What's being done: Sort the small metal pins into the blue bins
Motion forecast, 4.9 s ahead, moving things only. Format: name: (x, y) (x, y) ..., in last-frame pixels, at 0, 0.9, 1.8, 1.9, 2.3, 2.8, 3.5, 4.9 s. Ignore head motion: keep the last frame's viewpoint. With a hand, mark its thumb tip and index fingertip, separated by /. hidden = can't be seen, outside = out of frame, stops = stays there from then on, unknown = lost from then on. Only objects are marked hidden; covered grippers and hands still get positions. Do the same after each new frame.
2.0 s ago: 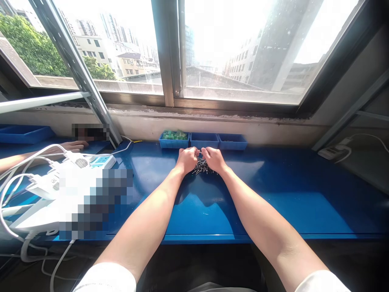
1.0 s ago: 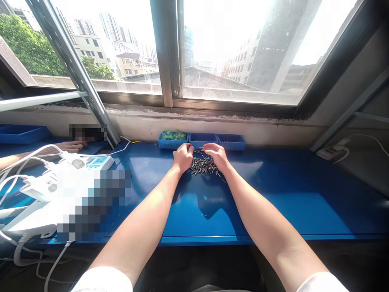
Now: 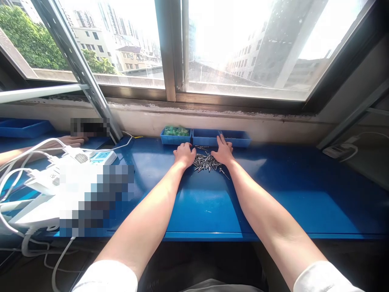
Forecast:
left hand: (194, 148)/(192, 147) (206, 160)/(203, 152) (206, 160)/(204, 153) (206, 160)/(203, 152) (203, 151)/(207, 148) (199, 147)/(201, 152) (199, 146)/(200, 151) (190, 150)/(189, 150)
right hand: (213, 151)/(217, 137) (206, 156)/(204, 155) (204, 154)/(204, 152) (205, 153)/(204, 151) (206, 148)/(205, 141) (205, 148)/(205, 150) (209, 147)/(206, 146) (218, 147)/(223, 136)

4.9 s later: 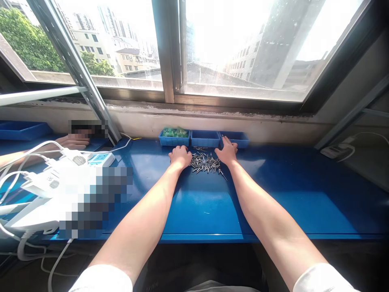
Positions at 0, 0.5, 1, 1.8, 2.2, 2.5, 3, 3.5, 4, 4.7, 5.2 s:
small metal pin: hidden hidden hidden hidden (203, 150) (202, 150) (201, 150) (202, 149) (202, 149) (219, 136) hidden
left hand: (189, 152)/(188, 151) (191, 152)/(188, 151) (202, 156)/(197, 151) (202, 158)/(199, 155) (201, 155)/(199, 150) (201, 153)/(202, 152) (198, 151)/(201, 154) (194, 151)/(198, 155) (195, 150)/(198, 154) (191, 149)/(191, 146) (197, 154)/(194, 152)
right hand: (216, 148)/(222, 137) (217, 148)/(223, 136) (206, 153)/(208, 150) (205, 154)/(205, 156) (204, 150)/(204, 153) (202, 147)/(205, 157) (203, 147)/(207, 155) (205, 148)/(204, 149) (206, 149)/(203, 149) (220, 145)/(220, 138) (219, 149)/(224, 139)

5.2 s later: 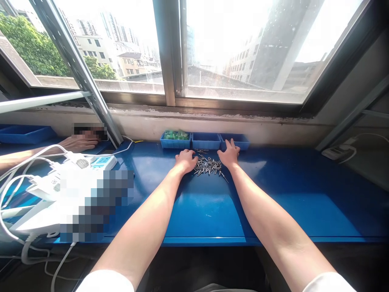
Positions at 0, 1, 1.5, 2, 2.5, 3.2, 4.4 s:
left hand: (198, 156)/(196, 154) (197, 155)/(197, 157) (197, 155)/(197, 157) (197, 154)/(197, 154) (201, 153)/(203, 151) (198, 151)/(201, 154) (198, 153)/(195, 152)
right hand: (220, 151)/(225, 141) (204, 158)/(202, 157) (205, 157)/(203, 158) (207, 153)/(204, 155) (207, 148)/(204, 147) (205, 149)/(205, 155) (218, 151)/(223, 140)

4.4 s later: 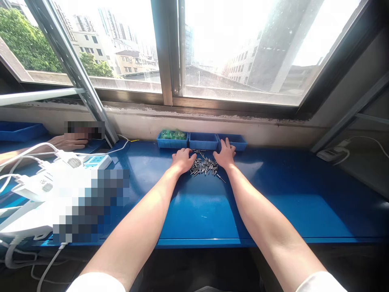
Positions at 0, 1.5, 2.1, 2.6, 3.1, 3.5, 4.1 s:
small metal pin: hidden hidden (202, 153) (201, 151) (200, 151) (209, 146) (219, 143)
left hand: (195, 153)/(193, 152) (198, 159)/(199, 158) (197, 155)/(199, 154) (199, 155)/(201, 155) (197, 154)/(199, 155) (193, 153)/(191, 147) (189, 153)/(189, 150)
right hand: (215, 152)/(220, 140) (201, 158)/(201, 160) (204, 152)/(203, 158) (203, 150)/(204, 161) (202, 151)/(201, 153) (212, 147)/(210, 145) (220, 148)/(220, 141)

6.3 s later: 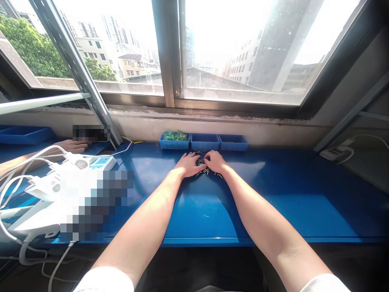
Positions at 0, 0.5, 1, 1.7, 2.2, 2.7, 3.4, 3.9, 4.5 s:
small metal pin: hidden hidden (201, 152) (201, 152) (202, 149) (204, 150) (218, 140) hidden hidden
left hand: (206, 165)/(201, 156) (204, 166)/(204, 158) (200, 153)/(203, 154) (198, 153)/(201, 153) (194, 151)/(196, 151) (190, 147)/(189, 153) (194, 153)/(192, 156) (194, 155)/(192, 156) (196, 157)/(193, 156)
right hand: (205, 159)/(204, 161) (203, 159)/(204, 161) (203, 154)/(202, 156) (203, 151)/(203, 153) (207, 150)/(204, 148) (207, 152)/(206, 147) (219, 152)/(216, 142) (222, 150)/(225, 141) (215, 152)/(219, 140)

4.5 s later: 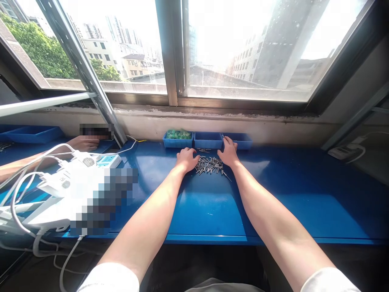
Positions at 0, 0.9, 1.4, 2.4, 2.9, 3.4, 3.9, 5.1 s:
left hand: (199, 155)/(196, 154) (200, 153)/(198, 154) (201, 154)/(198, 155) (201, 153)/(199, 154) (205, 155)/(207, 152) (202, 151)/(203, 152) stops
right hand: (219, 150)/(223, 138) (207, 157)/(208, 155) (208, 156)/(206, 158) (210, 150)/(208, 152) (207, 150)/(207, 149) (206, 151)/(205, 153) (207, 150)/(207, 155) (206, 152)/(204, 151)

